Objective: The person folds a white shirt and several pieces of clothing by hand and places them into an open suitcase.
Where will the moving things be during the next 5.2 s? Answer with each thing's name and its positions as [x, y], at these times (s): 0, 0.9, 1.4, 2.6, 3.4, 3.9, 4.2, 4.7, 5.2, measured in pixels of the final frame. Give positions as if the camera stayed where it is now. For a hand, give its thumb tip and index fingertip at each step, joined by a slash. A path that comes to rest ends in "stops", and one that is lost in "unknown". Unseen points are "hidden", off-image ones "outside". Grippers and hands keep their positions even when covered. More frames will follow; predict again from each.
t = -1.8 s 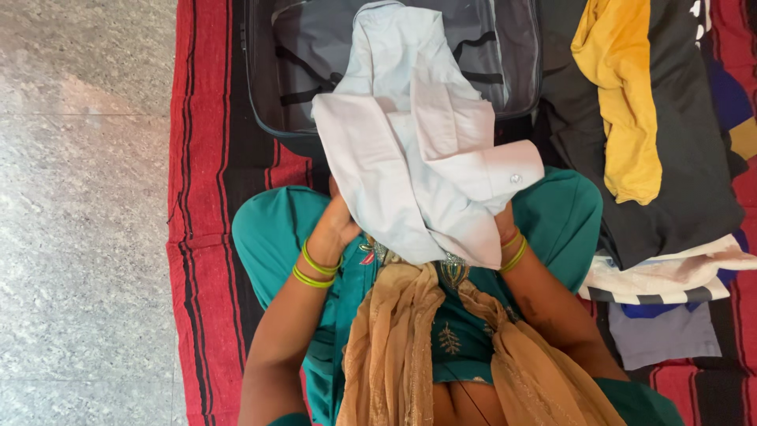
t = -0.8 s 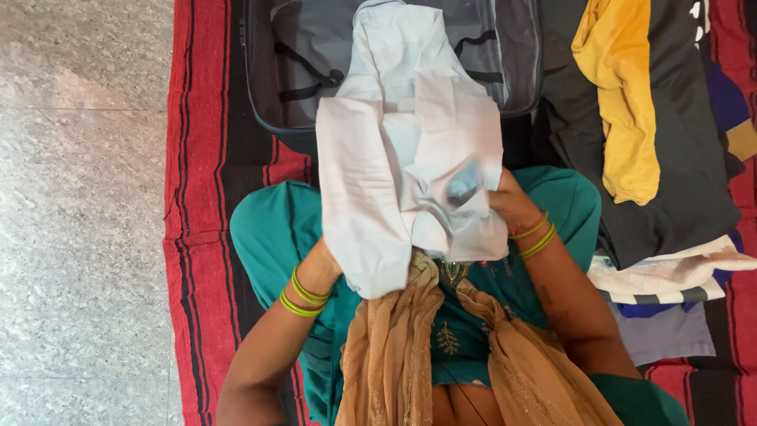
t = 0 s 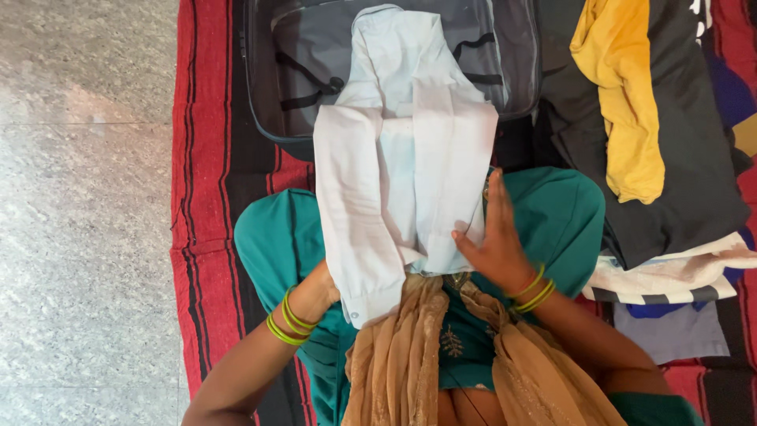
left hand: [394, 257]/[410, 242] [381, 253]/[392, 234] [368, 266]/[373, 242] [374, 249]/[378, 222] [365, 146]/[361, 139] [377, 109]/[366, 96] [372, 106]/[361, 98] [361, 30]/[351, 36] [379, 80]/[385, 73]
right hand: [452, 233]/[484, 177] [386, 229]/[384, 199] [402, 244]/[400, 184] [445, 229]/[444, 182] [457, 150]/[459, 142] [423, 97]/[401, 97] [420, 91]/[410, 92] [431, 46]/[426, 43] [416, 89]/[410, 75]

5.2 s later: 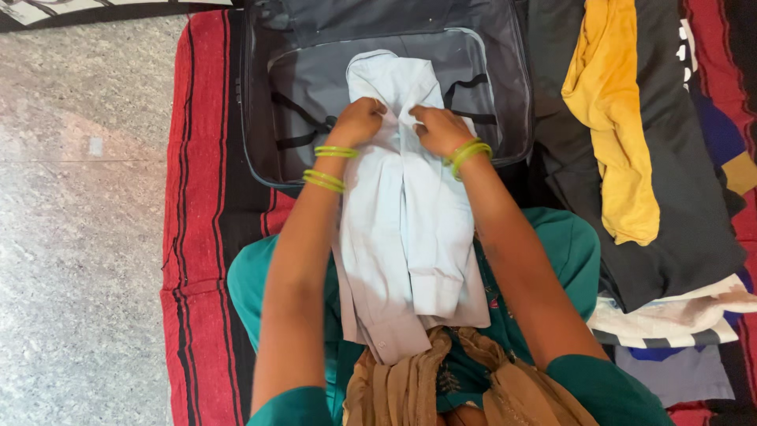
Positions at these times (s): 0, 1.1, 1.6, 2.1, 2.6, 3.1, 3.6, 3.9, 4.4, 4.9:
white long-sleeved shirt: [402, 199] [411, 194] [408, 195] [409, 185] [413, 158] [412, 157] [412, 177] [404, 147] [396, 139] [393, 135]
left hand: [379, 118]/[384, 111] [366, 250]/[393, 239] [348, 303]/[403, 282] [369, 297]/[398, 291] [365, 158]/[377, 159] [353, 162]/[368, 161] [355, 202]/[372, 200] [347, 151]/[359, 154] [311, 130]/[308, 126] [408, 178]/[404, 147]
right hand: [415, 129]/[408, 115] [468, 240]/[433, 242] [467, 294]/[422, 269] [465, 293]/[426, 284] [489, 149]/[461, 149] [455, 226]/[457, 164] [457, 234]/[451, 227] [463, 125]/[464, 115] [467, 128]/[474, 102] [465, 159]/[471, 145]

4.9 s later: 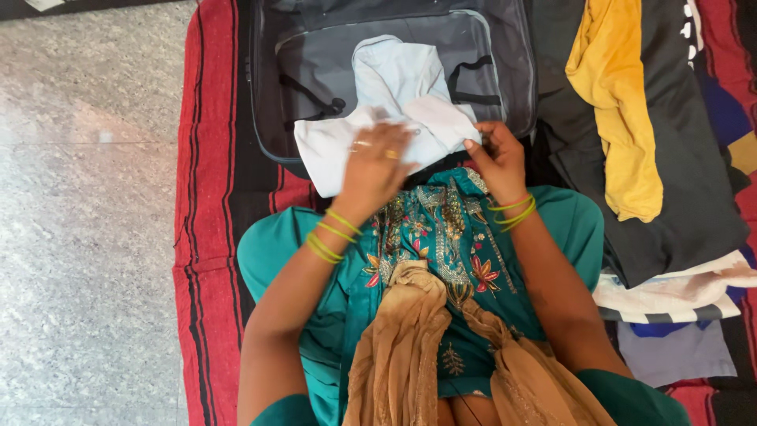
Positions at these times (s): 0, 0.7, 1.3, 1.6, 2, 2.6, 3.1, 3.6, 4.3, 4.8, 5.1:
white long-sleeved shirt: [393, 118] [402, 122] [411, 126] [409, 122] [404, 118] [425, 145] [434, 193] [426, 141] [425, 142] [418, 123] [422, 126]
left hand: [408, 162]/[404, 129] [416, 176]/[430, 161] [412, 186]/[428, 170] [404, 188]/[413, 147] [375, 175]/[382, 137] [353, 202]/[376, 196] [363, 277]/[362, 266] [367, 111]/[368, 107] [352, 119]/[350, 109] [403, 132]/[400, 116] [387, 140]/[386, 123]
right hand: [466, 143]/[472, 129] [516, 153]/[521, 146] [542, 151]/[550, 143] [523, 164]/[539, 133] [452, 160]/[448, 116] [478, 202]/[463, 194] [478, 269]/[462, 261] [460, 97]/[451, 90] [466, 102]/[476, 91] [438, 132]/[437, 125] [454, 139]/[444, 114]

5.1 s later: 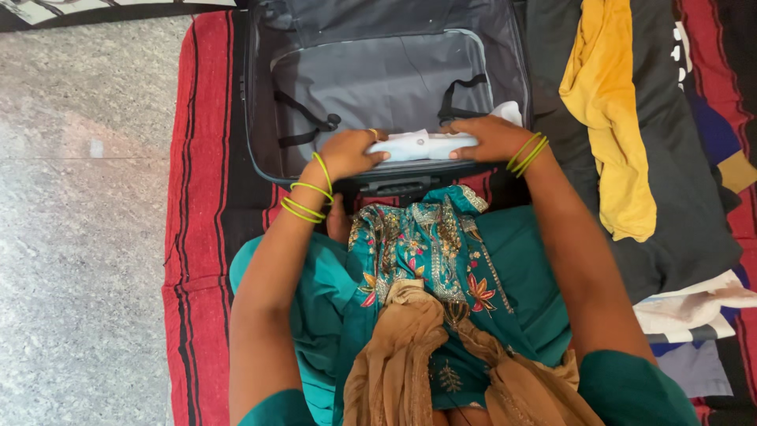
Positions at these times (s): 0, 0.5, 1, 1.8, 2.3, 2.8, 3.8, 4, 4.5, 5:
white long-sleeved shirt: [420, 146] [415, 120] [422, 114] [372, 144] [372, 133] [397, 148] [423, 218] stops
left hand: [386, 159]/[385, 142] [358, 97]/[367, 87] [337, 59]/[331, 52] [368, 121]/[384, 120] [356, 128]/[373, 122] [351, 127]/[367, 118] [366, 161]/[363, 124] [365, 165]/[363, 126] [475, 226]/[440, 170] [453, 211]/[459, 174]
right hand: [453, 158]/[442, 133] [470, 105]/[452, 92] [474, 94]/[453, 81] [375, 198]/[364, 154] [441, 112]/[429, 97] [452, 121]/[456, 86] [472, 230]/[467, 205] [474, 222]/[477, 189] [480, 202]/[462, 190] [494, 195]/[464, 183]

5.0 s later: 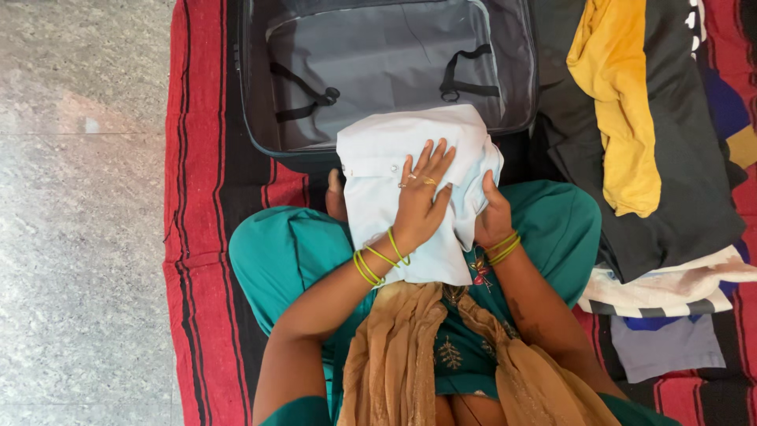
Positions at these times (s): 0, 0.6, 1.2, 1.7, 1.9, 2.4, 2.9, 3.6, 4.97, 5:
white long-sleeved shirt: [416, 192] [422, 190] [419, 183] [405, 180] [407, 180] [422, 187] [429, 195] [439, 200] [447, 194] [448, 194]
left hand: [447, 187]/[453, 149] [419, 168]/[431, 140] [367, 144]/[384, 118] [350, 141]/[377, 118] [346, 141]/[376, 118] [319, 154]/[348, 129] [297, 174]/[316, 151] [321, 178]/[301, 149] [394, 168]/[402, 142] [392, 167]/[400, 142]
right hand: [489, 171]/[459, 159] [491, 172]/[458, 162] [493, 170]/[461, 159] [497, 170]/[467, 159] [511, 169]/[479, 154] [565, 163]/[528, 141] [593, 164]/[554, 143] [568, 189]/[602, 155] [480, 164]/[479, 148] [482, 164]/[479, 149]

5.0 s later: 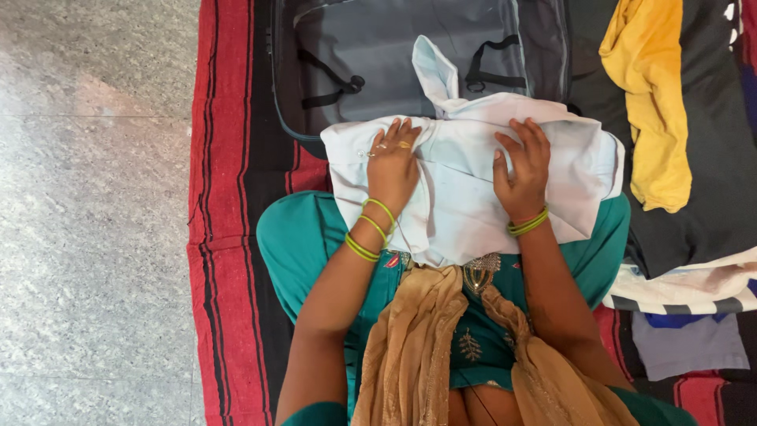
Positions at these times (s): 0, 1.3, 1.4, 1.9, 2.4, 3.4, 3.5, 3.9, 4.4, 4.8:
white long-sleeved shirt: [464, 183] [440, 176] [435, 174] [439, 178] [439, 179] [422, 189] [416, 190] [421, 188] [416, 187] [412, 186]
left hand: [407, 155]/[416, 129] [246, 137]/[246, 117] [235, 143]/[232, 124] [349, 183]/[331, 141] [250, 217]/[250, 214] [362, 118]/[373, 109] [378, 111]/[389, 100] [387, 118]/[390, 97] [412, 121]/[384, 84] [436, 106]/[434, 82]
right hand: [500, 153]/[498, 137] [401, 221]/[403, 176] [401, 217]/[409, 172] [396, 207]/[394, 193] [365, 201]/[366, 173] [362, 178]/[359, 174] [390, 132]/[387, 125] [436, 84]/[431, 75] [412, 196]/[406, 193] [410, 193]/[399, 190]

